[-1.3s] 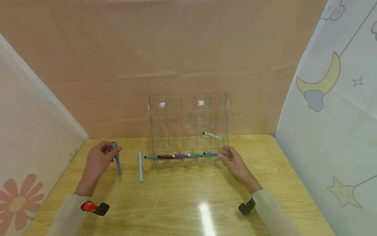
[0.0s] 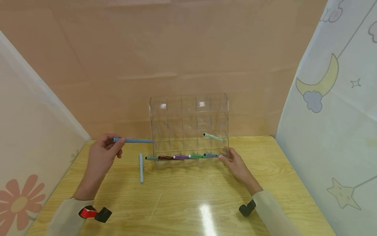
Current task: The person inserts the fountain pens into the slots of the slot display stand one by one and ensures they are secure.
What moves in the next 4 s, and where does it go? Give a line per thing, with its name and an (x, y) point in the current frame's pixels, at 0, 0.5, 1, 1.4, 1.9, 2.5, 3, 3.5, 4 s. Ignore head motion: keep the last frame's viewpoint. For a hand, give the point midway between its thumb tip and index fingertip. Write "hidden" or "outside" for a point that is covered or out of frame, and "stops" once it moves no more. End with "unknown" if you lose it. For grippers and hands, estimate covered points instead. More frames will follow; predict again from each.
dark blue fountain pen: (133, 140) (149, 139) (164, 135) (173, 133) (182, 133) (189, 135) (193, 137) (198, 137) (200, 138)
left hand: (123, 139) (139, 139) (155, 135) (165, 134) (175, 132) (185, 135) (190, 136) (195, 138) (197, 137)

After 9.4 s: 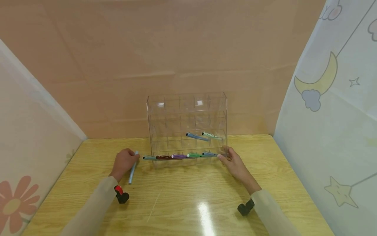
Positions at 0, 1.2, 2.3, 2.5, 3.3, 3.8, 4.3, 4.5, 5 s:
light blue fountain pen: (133, 168) (120, 165) (110, 148) (111, 144) (145, 141) (169, 135) (173, 136) stops
left hand: (137, 158) (118, 154) (106, 132) (108, 130) (142, 128) (158, 129) (166, 131) (167, 132) (169, 133)

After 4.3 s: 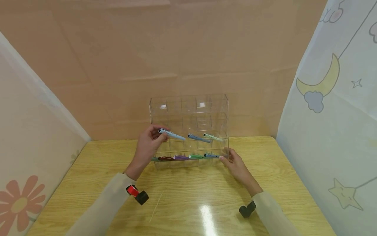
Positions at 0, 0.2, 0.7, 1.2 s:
light blue fountain pen: (172, 135) (173, 136) (175, 137) (179, 137)
left hand: (168, 132) (169, 133) (171, 134) (177, 137)

